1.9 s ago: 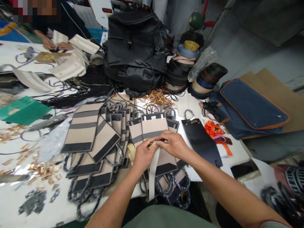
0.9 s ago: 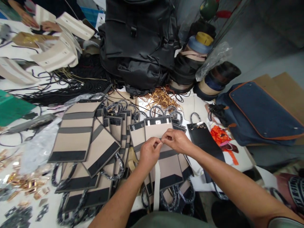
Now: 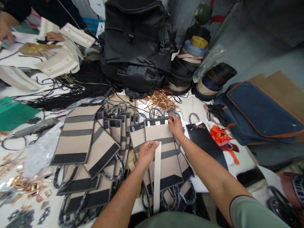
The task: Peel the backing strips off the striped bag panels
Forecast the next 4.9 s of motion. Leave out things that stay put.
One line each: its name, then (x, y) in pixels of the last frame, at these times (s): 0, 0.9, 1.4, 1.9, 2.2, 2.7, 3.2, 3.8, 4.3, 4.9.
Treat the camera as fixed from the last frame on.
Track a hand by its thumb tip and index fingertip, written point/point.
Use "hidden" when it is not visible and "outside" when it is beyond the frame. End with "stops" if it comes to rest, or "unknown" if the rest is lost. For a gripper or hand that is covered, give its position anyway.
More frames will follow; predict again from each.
cream tape strip: (157, 176) (161, 193) (155, 184) (154, 177) (153, 176) (156, 188) (156, 196) (152, 182) (150, 181) (163, 193)
striped bag panel with black back: (164, 153) (164, 153) (164, 153) (164, 153) (164, 153) (164, 153) (164, 153) (164, 153) (164, 153) (168, 144)
left hand: (160, 143)/(157, 144) (170, 159)/(167, 157) (158, 150)/(159, 155) (155, 146)/(153, 151) (152, 143)/(151, 152) (157, 149)/(157, 148) (161, 156)/(160, 158) (152, 153)/(151, 155) (150, 151)/(149, 153) (159, 157)/(156, 154)
right hand: (170, 119)/(169, 116) (167, 160)/(166, 156) (160, 142)/(160, 144) (157, 123)/(157, 122) (159, 121)/(159, 119) (156, 150)/(154, 144) (164, 154)/(162, 154) (147, 124)/(147, 125) (151, 121)/(151, 118) (152, 142)/(156, 133)

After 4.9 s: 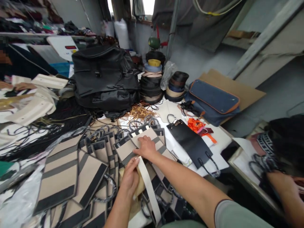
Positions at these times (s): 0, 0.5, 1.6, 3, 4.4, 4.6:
cream tape strip: (149, 188) (159, 188) (143, 203) (137, 184) (137, 186) (137, 187)
striped bag panel with black back: (154, 149) (194, 134) (190, 136) stops
left hand: (139, 159)/(138, 158) (153, 156)/(152, 163) (143, 161)/(145, 160) (132, 160)/(133, 157) (133, 160)/(134, 164) (132, 161)/(133, 164)
right hand: (135, 150)/(138, 141) (196, 112)/(195, 110) (144, 157)/(144, 157) (135, 132)/(133, 130) (124, 139)/(126, 140) (125, 141)/(127, 141)

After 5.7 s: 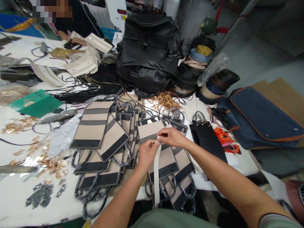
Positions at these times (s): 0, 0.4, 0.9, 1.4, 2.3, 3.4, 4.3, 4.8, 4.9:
cream tape strip: (156, 172) (150, 173) (145, 172) (145, 171) (166, 177) (171, 183) (163, 185) (161, 173) (157, 173)
striped bag panel with black back: (157, 149) (157, 149) (157, 149) (157, 149) (169, 144) (216, 145) stops
left hand: (160, 142)/(159, 145) (150, 145)/(152, 149) (147, 149)/(147, 152) (140, 142)/(143, 148) (164, 145)/(164, 144) (175, 156)/(171, 163) (172, 151)/(173, 153) (168, 147)/(170, 149) (164, 147)/(165, 148)
right hand: (159, 140)/(157, 139) (151, 135)/(152, 136) (139, 123)/(141, 125) (141, 129)/(142, 127) (163, 139)/(166, 129) (230, 136)/(230, 132) (176, 147)/(175, 147) (168, 123)/(168, 126) (167, 123)/(167, 125)

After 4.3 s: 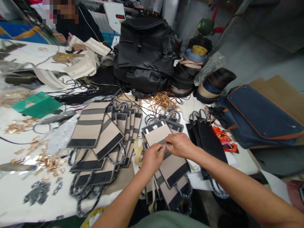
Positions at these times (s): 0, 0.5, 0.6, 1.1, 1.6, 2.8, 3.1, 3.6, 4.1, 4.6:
cream tape strip: (153, 182) (152, 171) (150, 171) (152, 169) (154, 173) (151, 169) (150, 170) (153, 174) (147, 172) (144, 164)
left hand: (164, 149)/(165, 151) (161, 146)/(163, 147) (158, 145)/(159, 147) (156, 148)/(157, 145) (160, 147)/(161, 146) (153, 142)/(152, 150) (151, 140)/(154, 147) (156, 147)/(157, 149) (149, 146)/(150, 148) (144, 137)/(144, 136)
right hand: (168, 145)/(168, 145) (163, 122)/(162, 125) (162, 122)/(162, 124) (164, 121)/(163, 121) (160, 143)/(160, 143) (157, 124)/(157, 121) (153, 143)/(153, 142) (157, 145)/(156, 145) (146, 130)/(146, 132) (148, 126)/(148, 125)

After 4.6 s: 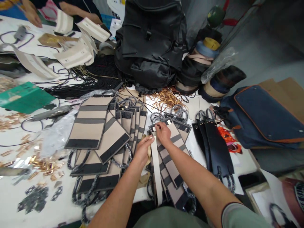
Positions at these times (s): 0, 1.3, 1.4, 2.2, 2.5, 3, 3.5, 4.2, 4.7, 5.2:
cream tape strip: (157, 170) (183, 187) (181, 187) (167, 189) (164, 181) (165, 181) (173, 186) (167, 183) (167, 178) (169, 186)
left hand: (155, 139)/(154, 138) (189, 163)/(183, 154) (186, 162)/(183, 159) (173, 163)/(173, 166) (165, 158)/(165, 161) (165, 153)/(165, 160) (179, 160)/(176, 160) (172, 160)/(171, 163) (169, 154)/(166, 162) (174, 163)/(171, 156)
right hand: (157, 126)/(155, 125) (188, 158)/(184, 151) (187, 160)/(183, 156) (169, 142)/(167, 143) (164, 141)/(164, 141) (168, 150)/(165, 146) (180, 158)/(178, 157) (173, 137)/(172, 137) (178, 133)/(177, 131) (171, 159)/(170, 157)

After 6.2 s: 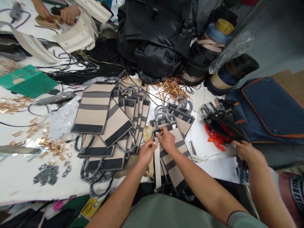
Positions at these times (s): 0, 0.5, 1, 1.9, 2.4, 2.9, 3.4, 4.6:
cream tape strip: (158, 167) (171, 172) (177, 176) (169, 175) (167, 162) (166, 165) (167, 169) (159, 158)
striped bag panel with black back: (174, 158) (180, 160) (194, 153) (215, 142) stops
left hand: (158, 144)/(157, 146) (175, 148)/(173, 148) (183, 151)/(176, 158) (173, 148)/(172, 149) (169, 143)/(168, 146) (167, 140)/(164, 148) (176, 146)/(173, 140) (162, 135)/(160, 142)
right hand: (158, 134)/(159, 132) (172, 141)/(172, 131) unknown

